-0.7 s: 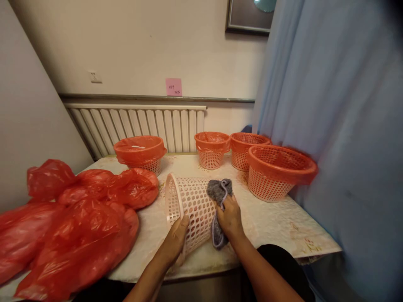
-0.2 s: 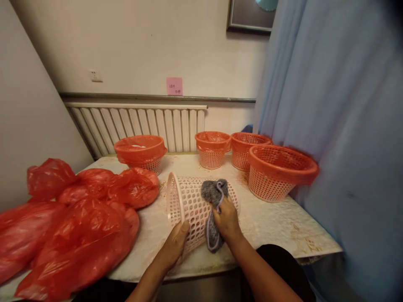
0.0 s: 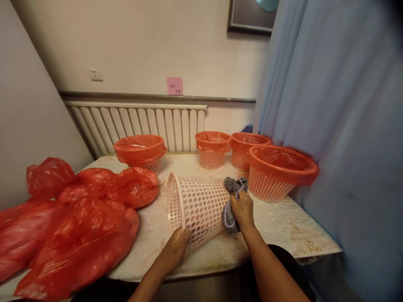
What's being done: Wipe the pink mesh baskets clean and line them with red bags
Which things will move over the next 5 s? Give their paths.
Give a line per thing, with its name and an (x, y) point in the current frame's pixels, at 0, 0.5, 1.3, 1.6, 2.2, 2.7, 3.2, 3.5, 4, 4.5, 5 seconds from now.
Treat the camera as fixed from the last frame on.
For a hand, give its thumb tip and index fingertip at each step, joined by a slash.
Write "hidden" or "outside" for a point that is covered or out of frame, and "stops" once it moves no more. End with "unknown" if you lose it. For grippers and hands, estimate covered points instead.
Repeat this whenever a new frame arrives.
gray cloth with purple trim: (234, 201) (196, 224) (206, 216) (208, 214) (228, 204) (198, 225) (235, 202) (213, 211) (224, 204) (208, 215) (231, 201)
left hand: (190, 226)/(199, 219) (193, 231)/(202, 227) (197, 243)/(206, 235) (194, 246)/(201, 235) (188, 212)/(198, 206) (192, 214)/(202, 211) (194, 225)/(202, 216) (195, 226)/(202, 216) (197, 235)/(205, 223) (201, 240)/(208, 229) (201, 248)/(207, 235)
right hand: (233, 195)/(230, 192) (200, 229)/(189, 223) (210, 220)/(200, 213) (212, 216)/(203, 210) (230, 198)/(226, 194) (202, 228)/(191, 221) (235, 194)/(233, 193) (215, 211)/(208, 206) (227, 199)/(222, 196) (212, 216)/(204, 211) (233, 195)/(230, 194)

